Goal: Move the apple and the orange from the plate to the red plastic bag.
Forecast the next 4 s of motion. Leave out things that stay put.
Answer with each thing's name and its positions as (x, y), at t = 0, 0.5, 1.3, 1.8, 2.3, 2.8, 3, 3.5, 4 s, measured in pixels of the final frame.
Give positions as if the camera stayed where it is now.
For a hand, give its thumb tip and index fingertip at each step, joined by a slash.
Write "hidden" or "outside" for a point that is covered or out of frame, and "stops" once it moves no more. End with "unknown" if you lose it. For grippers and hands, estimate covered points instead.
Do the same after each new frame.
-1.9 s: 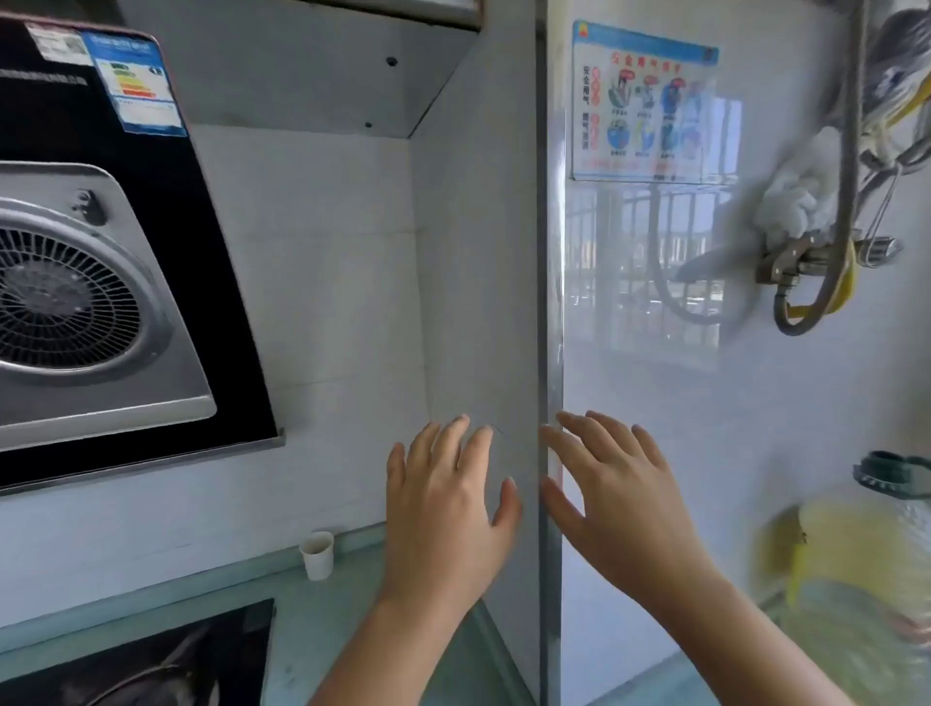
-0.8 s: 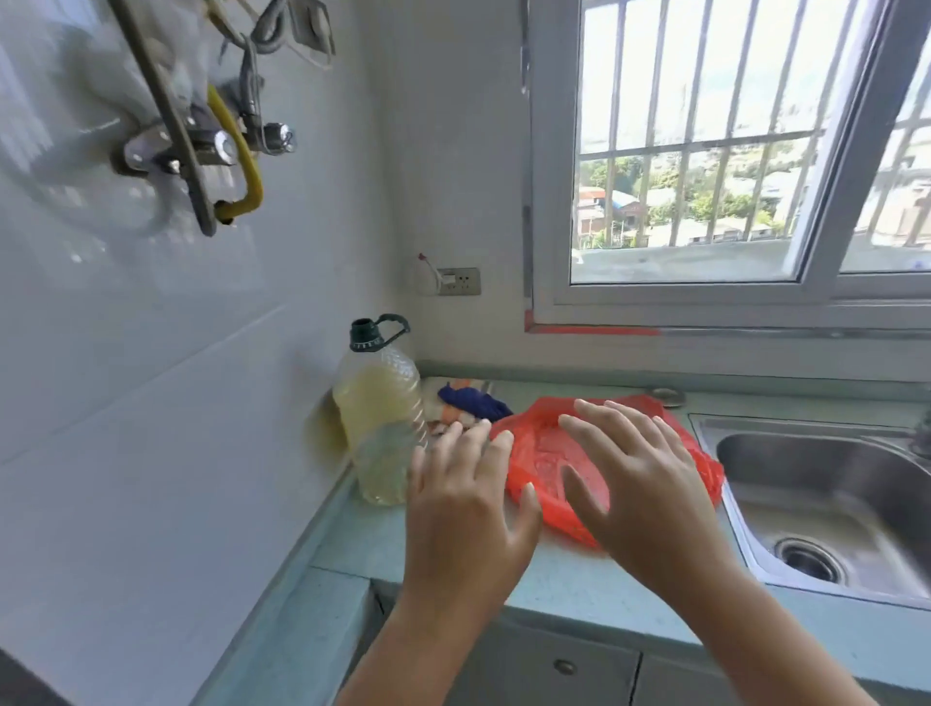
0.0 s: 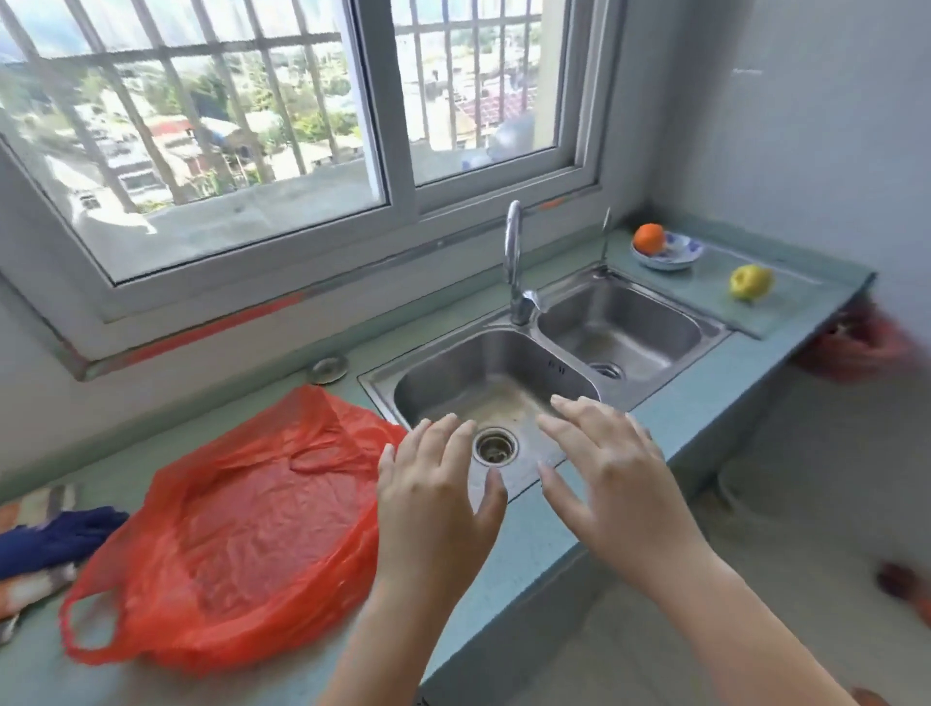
yellow apple: (751, 282) (751, 282) (751, 282) (751, 282) (751, 282) (752, 282) (746, 270) (712, 224) (700, 227)
left hand: (491, 469)/(472, 431) (726, 468)/(709, 439) (927, 339)/(900, 327) (783, 266)/(768, 261) (749, 265)/(742, 258) (727, 259)/(715, 258) (718, 253)/(704, 254) (679, 234)/(662, 230) (671, 242)/(648, 226)
right hand: (546, 460)/(542, 425) (797, 478)/(797, 455) outside (812, 252)/(804, 252) (768, 280)/(766, 261) (748, 288)/(741, 263) (741, 275)/(737, 252) (705, 228)/(713, 207) (691, 231)/(702, 211)

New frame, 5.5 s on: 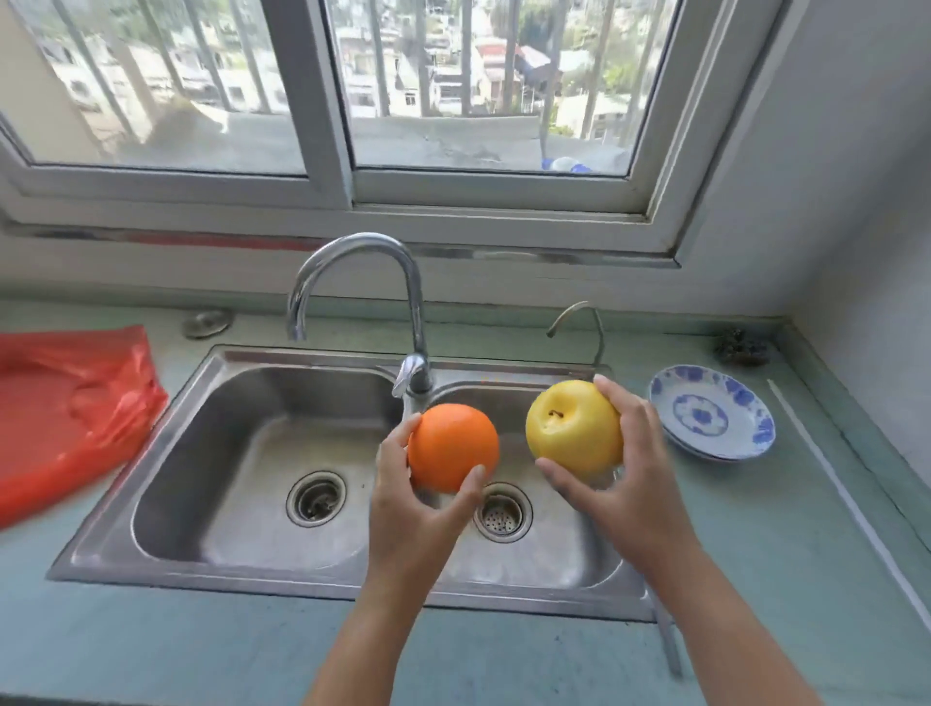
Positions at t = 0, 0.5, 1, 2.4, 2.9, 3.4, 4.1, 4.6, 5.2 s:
orange: (452, 447) outside outside outside outside outside outside outside outside
yellow apple: (575, 429) (162, 665) outside outside (8, 369) (36, 365) (44, 368) (28, 365) (24, 368)
left hand: (491, 478)/(432, 415) outside outside outside outside outside outside outside outside
right hand: (535, 469)/(588, 375) outside/(158, 588) outside outside outside/(26, 342) outside/(55, 343) (1, 370)/(61, 339) outside/(50, 340) outside

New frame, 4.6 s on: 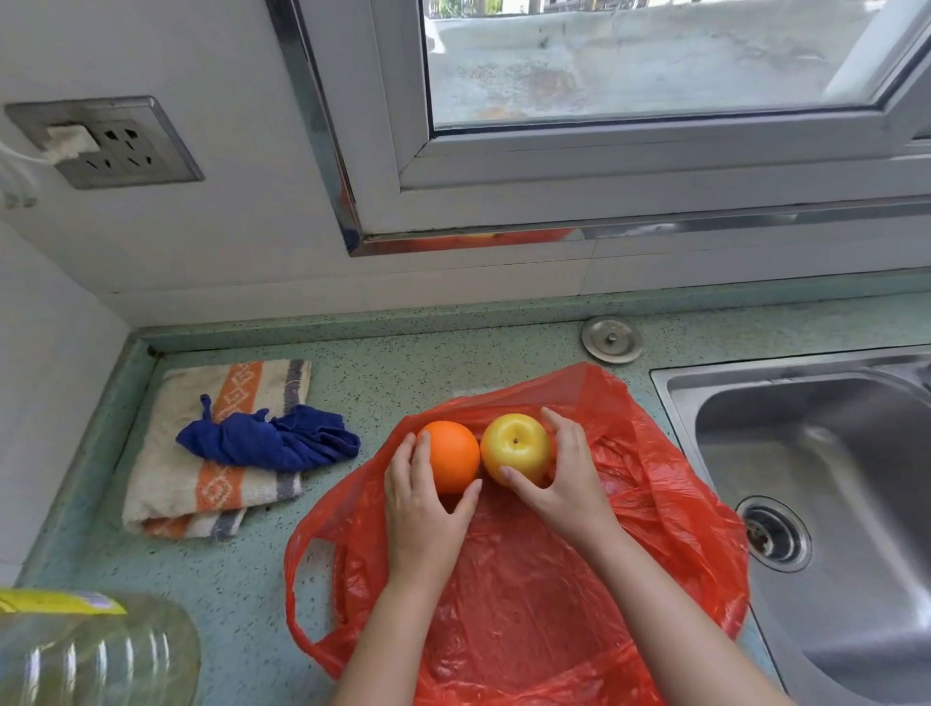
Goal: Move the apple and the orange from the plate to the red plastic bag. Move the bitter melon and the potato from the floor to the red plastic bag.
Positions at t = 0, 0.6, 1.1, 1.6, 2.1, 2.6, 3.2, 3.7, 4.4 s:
left hand: (478, 478)/(422, 434) (506, 548)/(473, 490) outside unknown
right hand: (497, 469)/(539, 408) (555, 531)/(562, 477) outside unknown

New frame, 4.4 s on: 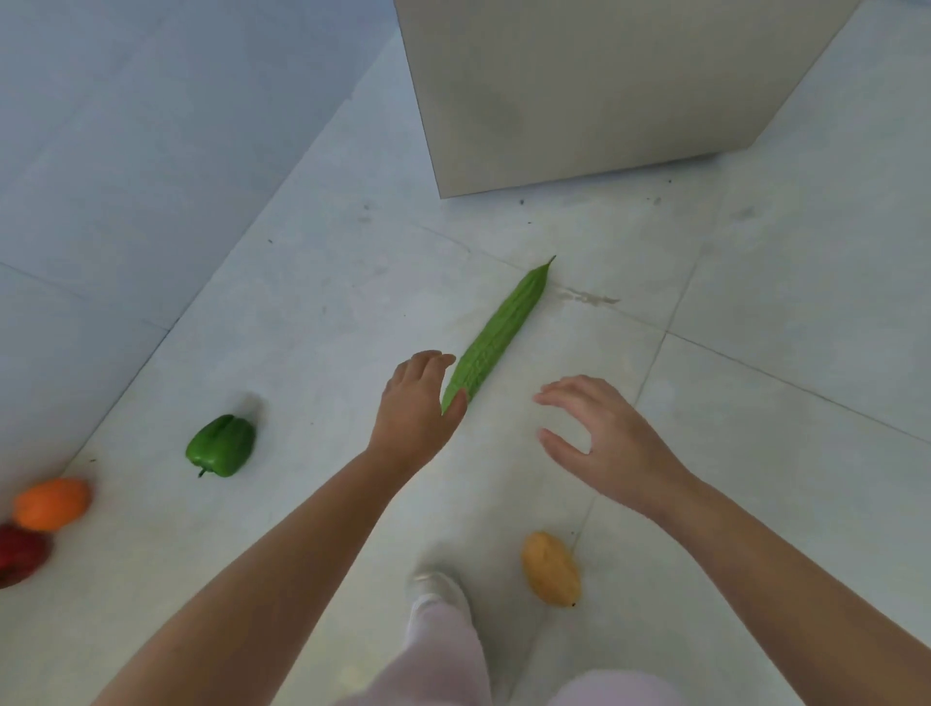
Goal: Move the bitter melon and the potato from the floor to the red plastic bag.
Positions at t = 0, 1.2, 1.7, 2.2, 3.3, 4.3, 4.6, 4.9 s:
green bitter melon: (496, 336) (496, 338) (497, 333) (497, 343) (506, 268) hidden hidden hidden
potato: (550, 568) (545, 571) (546, 571) (555, 525) (592, 405) hidden hidden hidden
left hand: (462, 389)/(449, 357) (476, 407)/(461, 370) (478, 397)/(458, 364) (485, 399)/(468, 375) (469, 365)/(459, 316) unknown
right hand: (536, 431)/(534, 398) (530, 566)/(526, 515) (532, 565)/(529, 524) (543, 517)/(550, 480) (582, 388)/(609, 336) unknown

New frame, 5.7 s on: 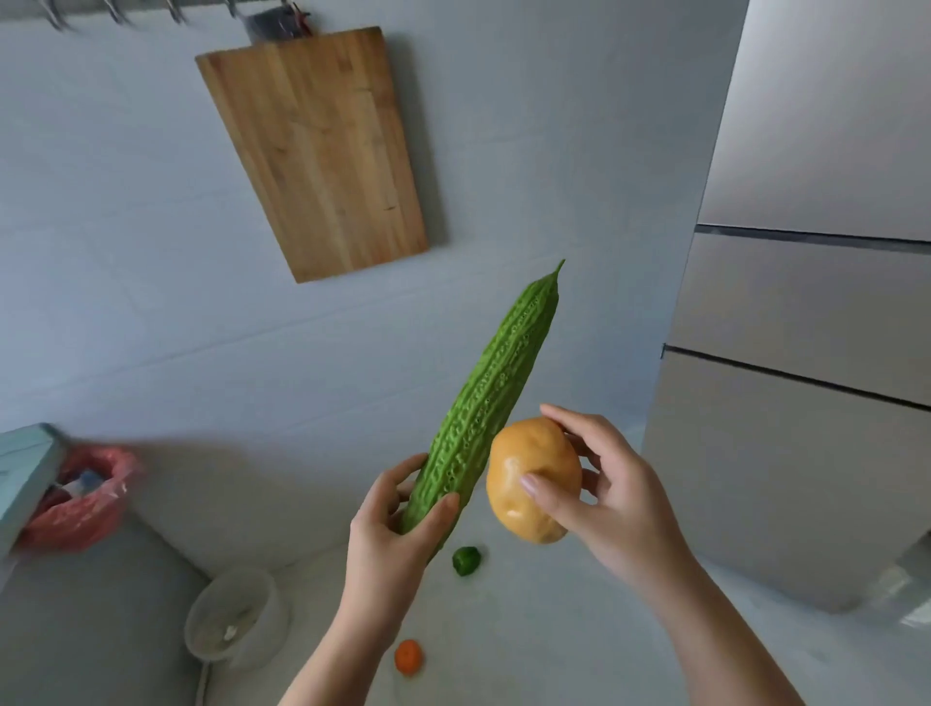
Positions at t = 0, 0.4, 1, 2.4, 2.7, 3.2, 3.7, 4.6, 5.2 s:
green bitter melon: (484, 408) (226, 564) outside hidden hidden hidden hidden hidden hidden
potato: (534, 479) outside hidden hidden hidden hidden hidden hidden hidden
left hand: (453, 503)/(436, 460) outside unknown
right hand: (524, 485)/(532, 408) outside/(217, 616) unknown

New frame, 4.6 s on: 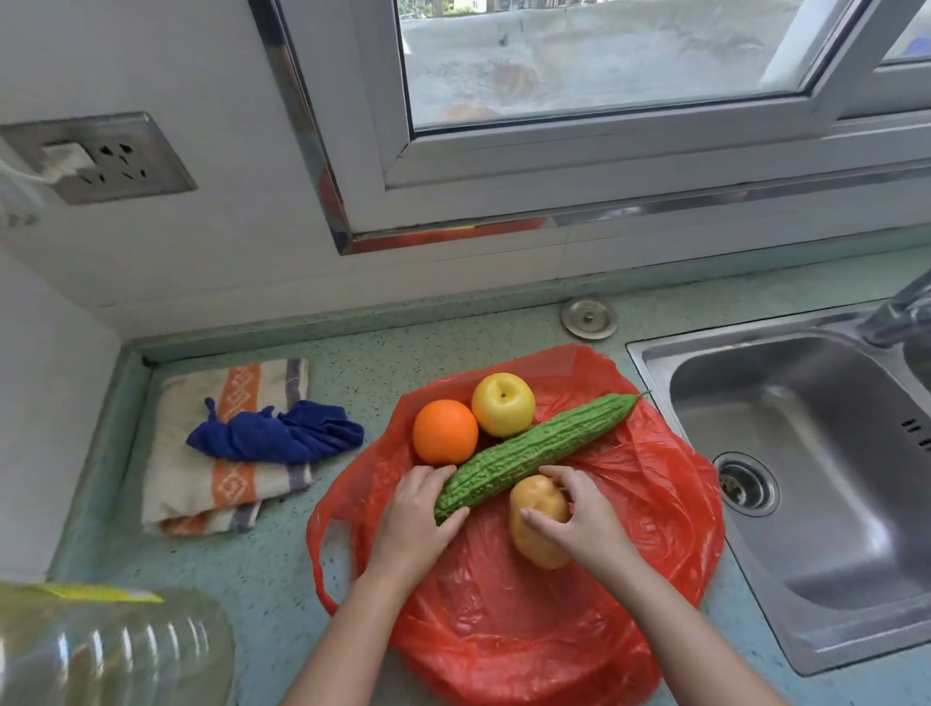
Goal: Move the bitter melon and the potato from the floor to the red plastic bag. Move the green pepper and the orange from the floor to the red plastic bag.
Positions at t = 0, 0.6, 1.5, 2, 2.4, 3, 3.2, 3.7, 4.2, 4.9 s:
left hand: (465, 507)/(454, 465) (461, 511)/(444, 463) (588, 637)/(576, 572) outside outside unknown
right hand: (520, 512)/(536, 467) (517, 511)/(538, 463) (661, 657)/(673, 598) outside outside unknown

